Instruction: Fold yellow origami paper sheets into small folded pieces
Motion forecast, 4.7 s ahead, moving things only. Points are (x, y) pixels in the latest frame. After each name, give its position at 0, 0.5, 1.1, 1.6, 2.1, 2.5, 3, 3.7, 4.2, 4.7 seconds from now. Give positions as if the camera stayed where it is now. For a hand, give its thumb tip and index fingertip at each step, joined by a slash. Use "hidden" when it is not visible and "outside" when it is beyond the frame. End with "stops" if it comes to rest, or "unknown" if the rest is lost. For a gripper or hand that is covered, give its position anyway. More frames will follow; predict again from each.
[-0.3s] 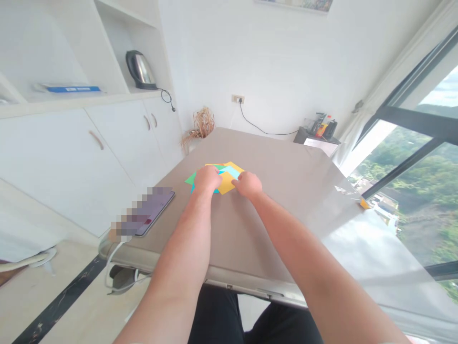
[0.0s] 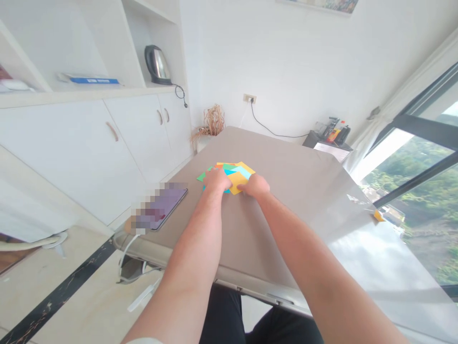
yellow origami paper sheet: (237, 183) (241, 184) (294, 203) (295, 205) (294, 193) (301, 197) stops
left hand: (231, 188)/(226, 175) (243, 174)/(238, 167) (284, 197)/(277, 195) (286, 199)/(278, 195) (280, 194)/(277, 189) (286, 195)/(282, 194) (285, 190)/(281, 189) (289, 190)/(281, 189) stops

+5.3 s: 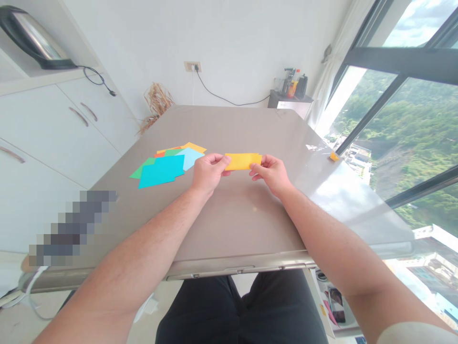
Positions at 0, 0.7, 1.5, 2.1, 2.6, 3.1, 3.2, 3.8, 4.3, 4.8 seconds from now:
yellow origami paper sheet: (243, 161) (243, 161) (241, 163) (250, 187) (244, 181) (246, 181) (246, 181) (245, 178) (247, 174) (249, 172)
left hand: (232, 156)/(229, 162) (232, 156)/(230, 162) (232, 158)/(229, 163) (245, 173)/(240, 178) (245, 167)/(238, 171) (244, 164)/(239, 169) (241, 162)/(237, 168) (248, 166)/(242, 173) (249, 170)/(246, 174) (247, 172)/(243, 177)
right hand: (249, 165)/(257, 168) (250, 165)/(257, 168) (253, 162)/(258, 153) (243, 177)/(249, 180) (242, 168)/(248, 171) (244, 164)/(251, 169) (245, 163)/(251, 169) (248, 160)/(254, 167) (251, 159)/(256, 166) (255, 156)/(260, 163)

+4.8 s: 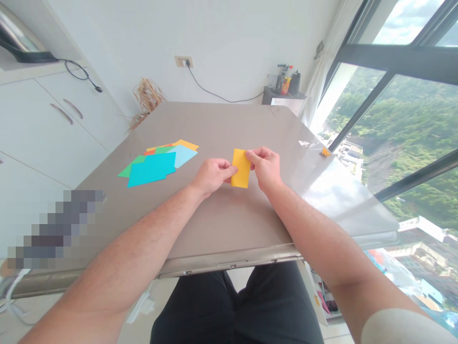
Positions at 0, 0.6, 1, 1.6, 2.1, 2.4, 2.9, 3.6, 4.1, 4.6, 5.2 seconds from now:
yellow origami paper sheet: (241, 168) (245, 165) (246, 160) (232, 172) (233, 175) (230, 171) (232, 173) (236, 171) (233, 177) (229, 175) (227, 176)
left hand: (239, 169)/(236, 173) (236, 178)/(234, 180) (239, 168)/(236, 169) (227, 168)/(225, 168) (228, 167)/(228, 169) (221, 164)/(220, 166) (224, 165)/(224, 167) (222, 165)/(221, 168) (233, 168)/(231, 171) (228, 169)/(229, 172) (227, 168)/(227, 173)
right hand: (247, 152)/(252, 159) (253, 149)/(258, 156) (254, 147)/(259, 155) (236, 167)/(234, 164) (236, 168)/(235, 172) (244, 165)/(242, 167) (239, 165)/(239, 166) (244, 162)/(244, 166) (237, 168)/(239, 170) (237, 166)/(232, 166) (236, 170)/(229, 167)

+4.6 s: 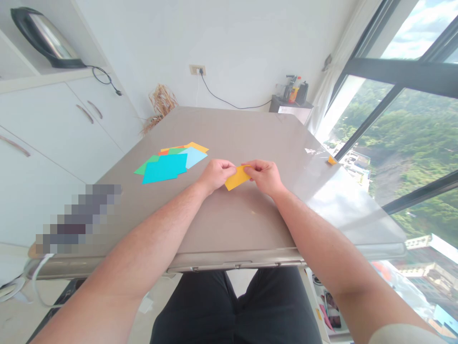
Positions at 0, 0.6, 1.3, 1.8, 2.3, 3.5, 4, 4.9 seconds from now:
right hand: (246, 170)/(241, 169) (244, 173)/(238, 170) (243, 175)/(236, 172) (240, 175)/(240, 173) (241, 176)/(242, 175) (240, 177)/(243, 177) (241, 178)/(246, 179) (243, 177)/(246, 178)

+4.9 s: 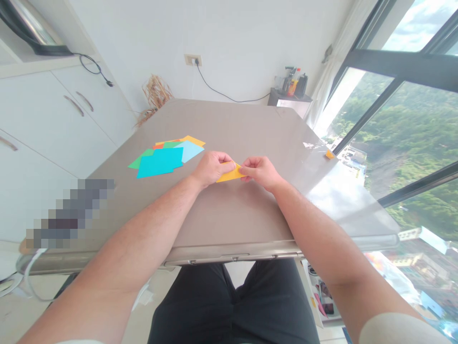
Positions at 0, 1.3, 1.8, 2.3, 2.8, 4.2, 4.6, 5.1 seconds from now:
yellow origami paper sheet: (231, 173) (231, 181) (231, 180) (229, 177) (233, 174) (233, 160) (234, 158) (235, 157)
left hand: (236, 166)/(233, 168) (239, 171)/(235, 175) (237, 169)/(234, 173) (234, 167)/(231, 170) (235, 164)/(232, 167) (235, 161)/(230, 162) (238, 158)/(236, 161) (241, 158)/(241, 158)
right hand: (240, 172)/(243, 172) (238, 175)/(243, 177) (239, 175)/(243, 177) (238, 170)/(248, 177) (243, 164)/(247, 166) (240, 174)/(237, 170) (239, 164)/(242, 168) (239, 162)/(242, 161)

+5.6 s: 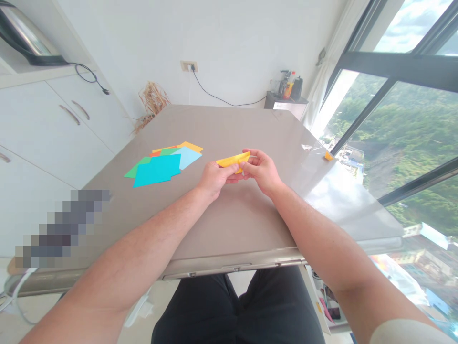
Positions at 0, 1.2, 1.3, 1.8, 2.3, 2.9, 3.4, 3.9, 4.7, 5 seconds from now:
left hand: (242, 165)/(242, 162) (239, 165)/(235, 167) (240, 166)/(235, 169) (238, 167)/(235, 172) (237, 168)/(234, 172) (238, 166)/(235, 171) (235, 166)/(233, 170) (233, 165)/(231, 168) (235, 164)/(233, 168) (236, 167)/(234, 171)
right hand: (240, 164)/(242, 153) (237, 168)/(241, 164) (237, 168)/(240, 165) (236, 170)/(240, 167) (235, 169)/(247, 171) (243, 156)/(247, 169) (231, 170)/(241, 176) (232, 173)/(240, 176) stops

